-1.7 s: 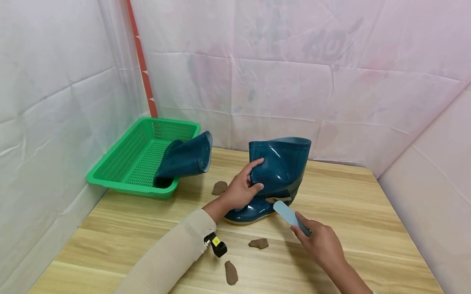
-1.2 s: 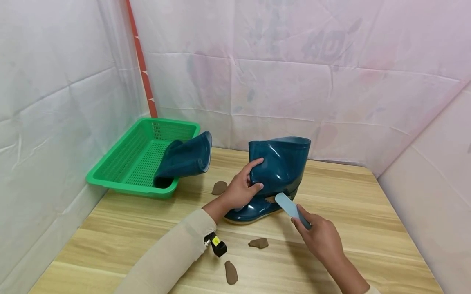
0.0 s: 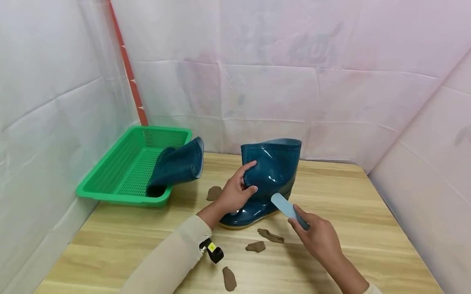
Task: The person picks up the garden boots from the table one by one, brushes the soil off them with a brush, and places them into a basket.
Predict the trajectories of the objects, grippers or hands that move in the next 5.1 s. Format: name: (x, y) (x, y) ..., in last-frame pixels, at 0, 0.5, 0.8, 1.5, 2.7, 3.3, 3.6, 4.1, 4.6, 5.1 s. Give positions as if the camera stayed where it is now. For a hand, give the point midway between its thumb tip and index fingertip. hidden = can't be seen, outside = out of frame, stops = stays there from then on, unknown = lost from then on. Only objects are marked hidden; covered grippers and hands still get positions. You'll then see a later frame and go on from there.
teal rubber boot: (265, 185) (264, 185) (265, 185) (267, 184) (276, 211) (273, 237) (273, 236) (273, 238) (275, 232) (263, 214)
light blue brush: (288, 210) (287, 211) (287, 212) (289, 213) (325, 235) (320, 217) (320, 215) (319, 216) (321, 217) (324, 216)
left hand: (262, 175) (261, 173) (261, 173) (261, 169) (267, 201) (271, 222) (286, 220) (301, 221) (293, 209) (273, 187)
right hand: (298, 215) (296, 216) (296, 218) (298, 218) (319, 232) (330, 222) (330, 221) (330, 221) (332, 223) (335, 221)

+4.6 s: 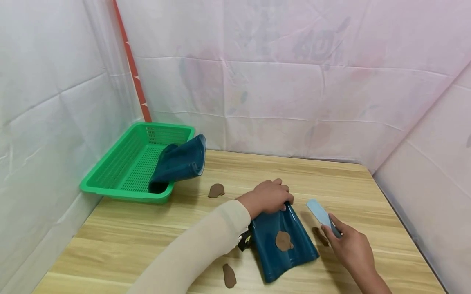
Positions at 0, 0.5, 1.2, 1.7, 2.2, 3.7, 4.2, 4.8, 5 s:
teal rubber boot: (276, 230) (265, 213) (250, 199) (247, 201) (245, 196) (251, 175) stops
light blue brush: (323, 216) (326, 216) (329, 214) (328, 214) (330, 216) (325, 212) (320, 211) (287, 200) (273, 199)
left hand: (295, 209) (274, 185) (246, 171) (244, 178) (244, 174) (239, 169) (240, 169) (239, 172) (239, 173)
right hand: (334, 223) (337, 221) (340, 219) (340, 219) (341, 222) (335, 218) (329, 215) (295, 205) (283, 204)

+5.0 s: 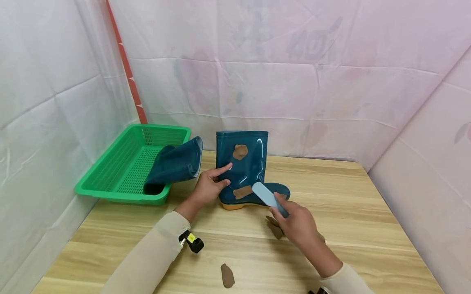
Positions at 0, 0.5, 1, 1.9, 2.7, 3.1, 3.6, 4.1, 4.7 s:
light blue brush: (269, 198) (258, 205) (255, 202) (253, 204) (253, 205) (255, 204) (255, 209) (255, 202) (261, 198)
right hand: (278, 204) (266, 209) (263, 207) (262, 208) (262, 209) (264, 208) (264, 214) (263, 207) (269, 204)

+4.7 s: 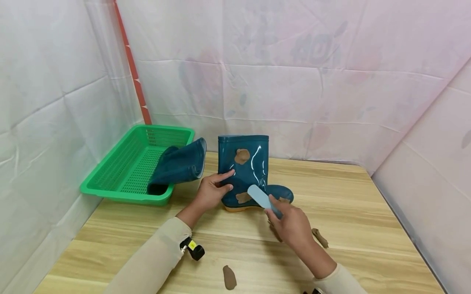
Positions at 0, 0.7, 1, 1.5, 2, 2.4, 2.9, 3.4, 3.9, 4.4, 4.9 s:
light blue brush: (263, 200) (262, 201) (259, 209) (258, 209) (258, 207) (258, 208) (262, 203) (264, 201) (257, 208) (259, 202) (254, 209)

